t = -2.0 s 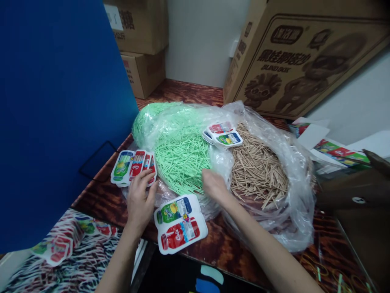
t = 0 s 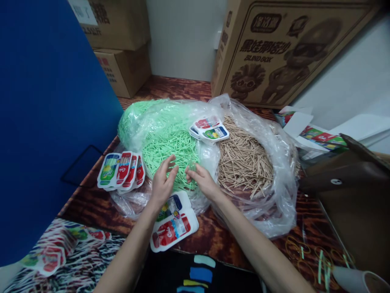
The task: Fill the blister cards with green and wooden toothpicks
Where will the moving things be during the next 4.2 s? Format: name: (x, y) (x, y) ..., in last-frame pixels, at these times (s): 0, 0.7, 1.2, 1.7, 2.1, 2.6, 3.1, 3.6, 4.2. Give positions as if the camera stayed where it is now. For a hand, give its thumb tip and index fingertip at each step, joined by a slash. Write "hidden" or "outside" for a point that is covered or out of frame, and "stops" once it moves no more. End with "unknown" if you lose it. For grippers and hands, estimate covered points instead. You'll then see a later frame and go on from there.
cola and lime printed blister card: (174, 221) (179, 221) (174, 220) (173, 220) (168, 216) (166, 205) (174, 207) (188, 214) (208, 219)
small bunch of green toothpicks: (190, 173) (205, 213) (193, 175) (204, 212) (212, 212) (212, 208) (211, 204) (217, 199) (221, 176)
left hand: (177, 168)/(176, 157) (174, 205)/(177, 199) (169, 205)/(168, 196) (167, 202)/(163, 202) (163, 198)/(161, 202) (159, 194)/(161, 194) (165, 193)/(167, 194) (180, 197)/(183, 200) (198, 198)/(201, 202)
right hand: (187, 171)/(188, 173) (201, 211)/(196, 213) (188, 175)/(184, 177) (202, 203)/(201, 200) (207, 210)/(202, 213) (207, 207)/(201, 209) (206, 203)/(200, 205) (211, 198)/(204, 200) (221, 168)/(220, 171)

